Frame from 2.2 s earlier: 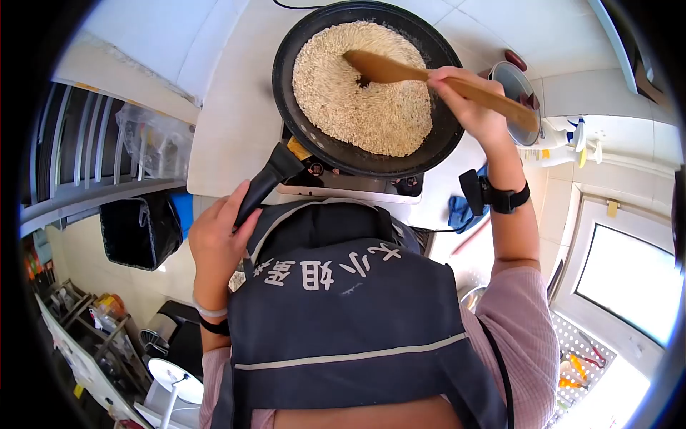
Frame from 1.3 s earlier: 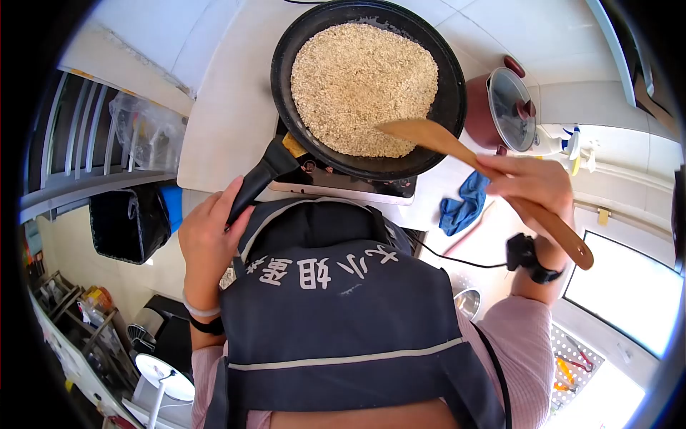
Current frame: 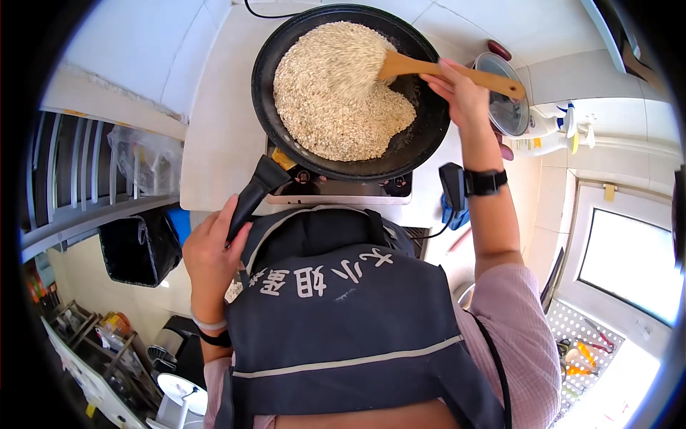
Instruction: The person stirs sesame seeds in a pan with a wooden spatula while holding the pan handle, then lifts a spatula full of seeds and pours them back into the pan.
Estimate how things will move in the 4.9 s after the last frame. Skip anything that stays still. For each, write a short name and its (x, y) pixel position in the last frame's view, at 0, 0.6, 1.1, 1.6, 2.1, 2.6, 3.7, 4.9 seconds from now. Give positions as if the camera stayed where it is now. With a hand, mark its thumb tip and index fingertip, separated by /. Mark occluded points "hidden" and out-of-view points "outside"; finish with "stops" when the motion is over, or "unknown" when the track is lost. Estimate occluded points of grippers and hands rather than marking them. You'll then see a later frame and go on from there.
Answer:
wooden spatula: (450, 73) (448, 172) (373, 132) (498, 130) (433, 80) (443, 172) (486, 96) (411, 176)
right hand: (445, 59)/(441, 59) (451, 193)/(451, 182) (377, 148)/(367, 137) (502, 123)/(503, 116) (422, 66)/(421, 61) (456, 194)/(444, 183) (488, 84)/(485, 83) (402, 181)/(395, 169)

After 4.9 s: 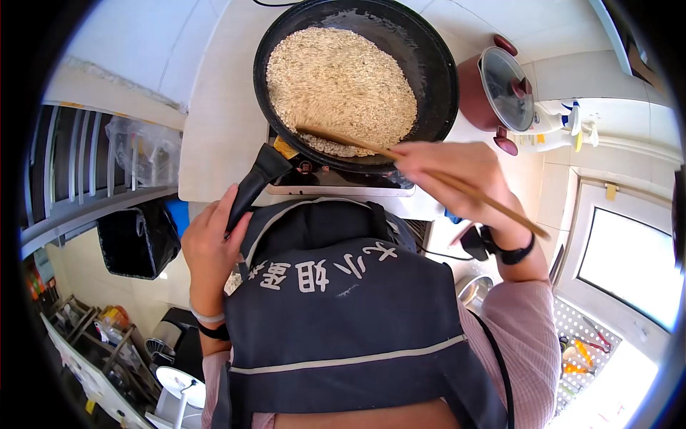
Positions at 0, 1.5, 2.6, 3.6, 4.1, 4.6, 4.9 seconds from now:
wooden spatula: (420, 168) (443, 113) (413, 128) (399, 82) (499, 102) (417, 59) (441, 144)
sesame seeds: (340, 90) (357, 85) (367, 88) (360, 80) (350, 76) (343, 84) (354, 93)
left hand: (245, 214)/(234, 182) (211, 211)/(200, 191) (260, 274)/(258, 268) (257, 233)/(240, 207) (261, 233)/(245, 209) stops
right hand: (411, 174)/(405, 161) (440, 114)/(435, 103) (402, 132)/(399, 121) (401, 92)/(394, 80) (498, 91)/(494, 86) (405, 58)/(398, 53) (449, 159)/(440, 147)

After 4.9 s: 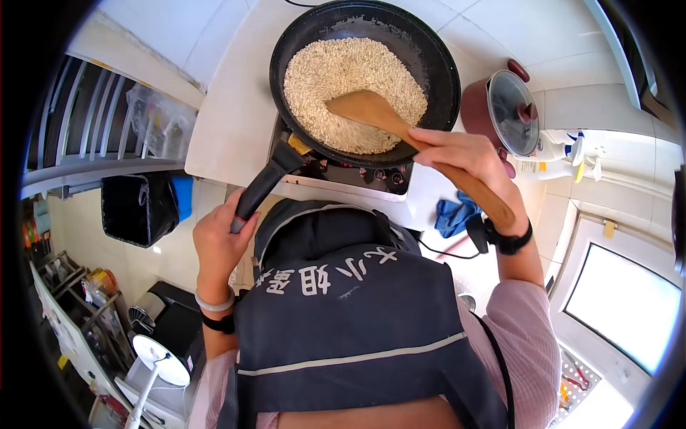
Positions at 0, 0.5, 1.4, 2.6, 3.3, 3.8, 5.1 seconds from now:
wooden spatula: (427, 148) (416, 127) (438, 119) (475, 149) (428, 75) (493, 113) (395, 127)
sesame seeds: (352, 93) (359, 91) (358, 86) (352, 69) (354, 69) (356, 75) (350, 81)
right hand: (432, 163)/(425, 151) (409, 131)/(409, 121) (457, 135)/(458, 131) (486, 168)/(482, 160) (423, 83)/(422, 71) (499, 107)/(499, 104) (401, 140)/(396, 130)

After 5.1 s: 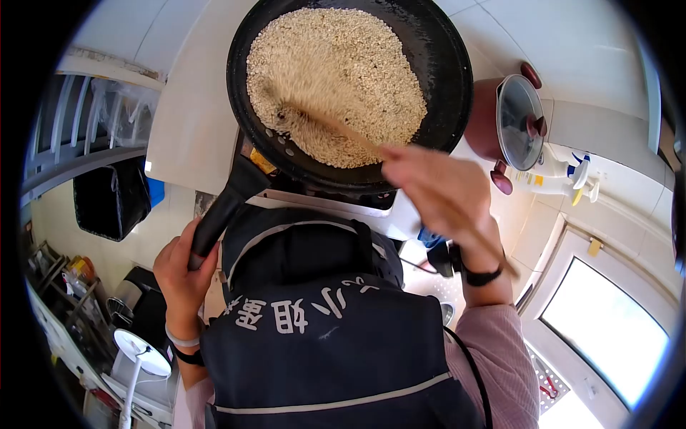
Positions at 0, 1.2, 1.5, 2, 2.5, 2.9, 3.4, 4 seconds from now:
wooden spatula: (391, 159) (429, 144) (491, 102) (434, 150) (424, 159) (430, 146) (439, 135) (441, 133)
sesame seeds: (334, 86) (344, 76) (342, 83) (338, 85) stops
right hand: (398, 176)/(393, 165) (444, 170)/(446, 159) (505, 136)/(509, 128) (461, 180)/(457, 172) (470, 174)/(459, 166) (485, 172)/(477, 158) (495, 172)/(490, 156) (498, 174)/(494, 157)

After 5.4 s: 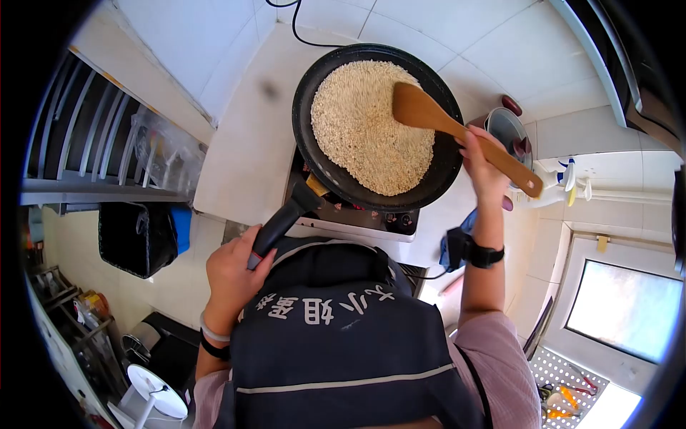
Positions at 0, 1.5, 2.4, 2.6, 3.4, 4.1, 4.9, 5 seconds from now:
wooden spatula: (463, 135) (458, 222) (470, 136) (437, 130) (422, 159) (434, 173) (478, 149) (499, 164)
sesame seeds: (371, 127) (383, 141) (375, 125) (374, 129) (375, 130) (384, 132) (381, 126) (380, 125)
right hand: (466, 131)/(467, 123) (457, 230)/(451, 219) (471, 123)/(468, 122) (432, 128)/(429, 121) (415, 156)/(416, 148) (436, 178)/(434, 168) (476, 142)/(477, 136) (501, 160)/(501, 154)

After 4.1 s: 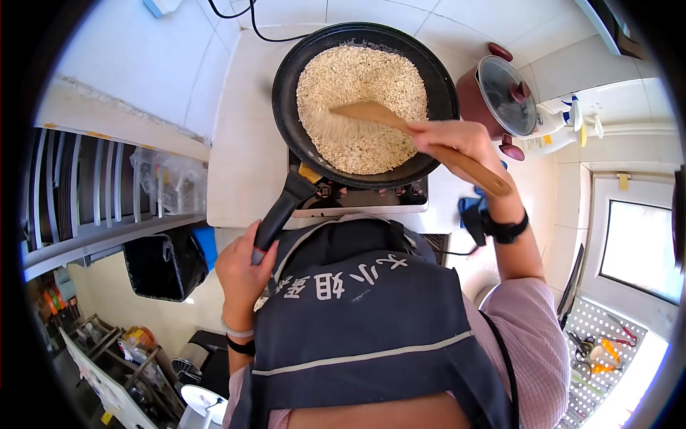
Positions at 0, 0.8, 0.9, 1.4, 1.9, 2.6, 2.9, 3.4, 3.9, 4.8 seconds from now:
wooden spatula: (423, 137) (466, 103) (492, 114) (444, 79) (451, 162) (445, 109) (496, 118) (416, 104) (420, 181) (412, 137)
right hand: (427, 142)/(422, 133) (462, 95)/(461, 89) (492, 109)/(492, 103) (434, 66)/(431, 65) (458, 178)/(454, 170) (441, 113)/(440, 103) (492, 107)/(491, 102) (416, 104)/(410, 97) (413, 183)/(410, 172) (414, 143)/(406, 134)

